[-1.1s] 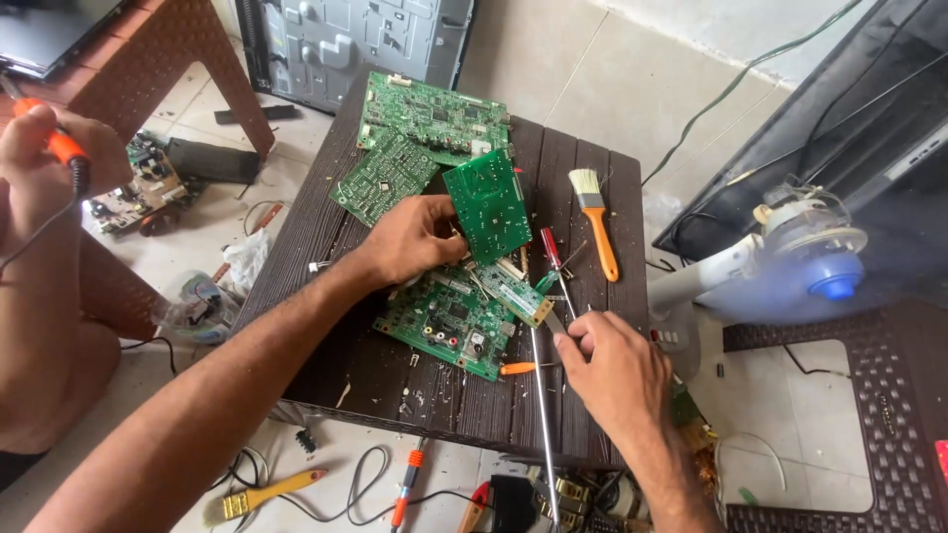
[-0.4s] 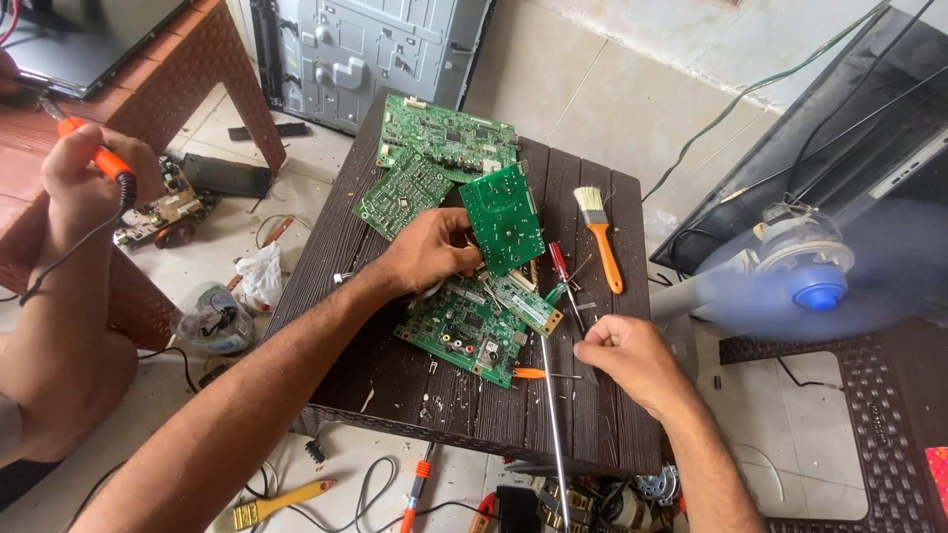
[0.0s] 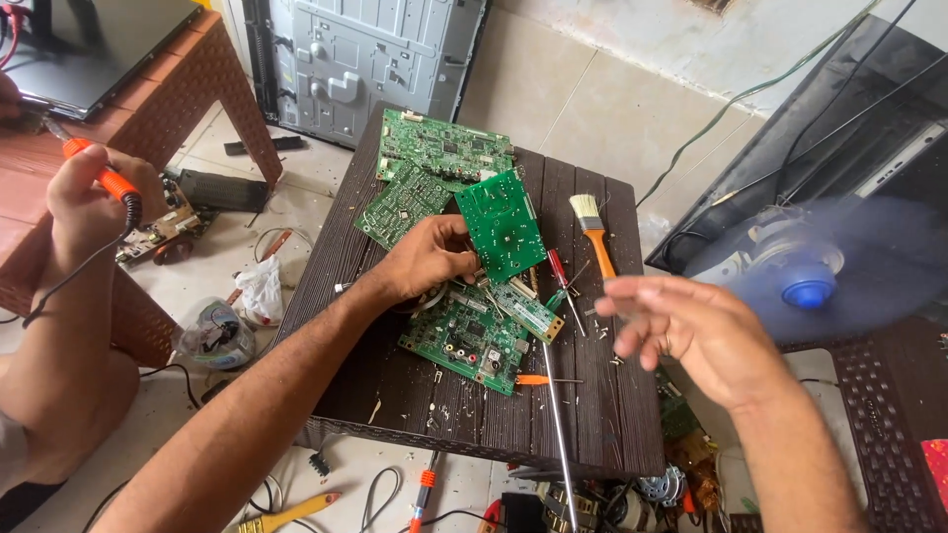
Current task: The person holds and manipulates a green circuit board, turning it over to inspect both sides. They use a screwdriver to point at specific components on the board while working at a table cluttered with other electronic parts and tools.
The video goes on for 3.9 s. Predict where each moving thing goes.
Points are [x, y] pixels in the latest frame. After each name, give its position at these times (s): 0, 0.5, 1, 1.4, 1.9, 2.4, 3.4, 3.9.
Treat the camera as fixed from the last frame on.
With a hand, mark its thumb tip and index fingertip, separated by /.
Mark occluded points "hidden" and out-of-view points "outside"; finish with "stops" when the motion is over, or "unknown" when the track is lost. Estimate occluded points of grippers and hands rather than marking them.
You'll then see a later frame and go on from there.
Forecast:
small dark green circuit board: [501, 225] [504, 233] [503, 246] [503, 246] [502, 245] [501, 246] [509, 248] [509, 250]
gray metal cutter blade: [565, 299] [546, 238] [528, 263] stops
left hand: [479, 270]/[489, 259] [476, 269]/[490, 259] [475, 270]/[484, 269] [479, 266]/[485, 270] [485, 259]/[481, 269] stops
right hand: [644, 304]/[612, 289] [552, 260]/[551, 253] [545, 265]/[531, 256] [532, 282]/[528, 259] [532, 283]/[526, 262] [531, 282]/[524, 259] [538, 279]/[528, 259] [539, 279]/[529, 259]

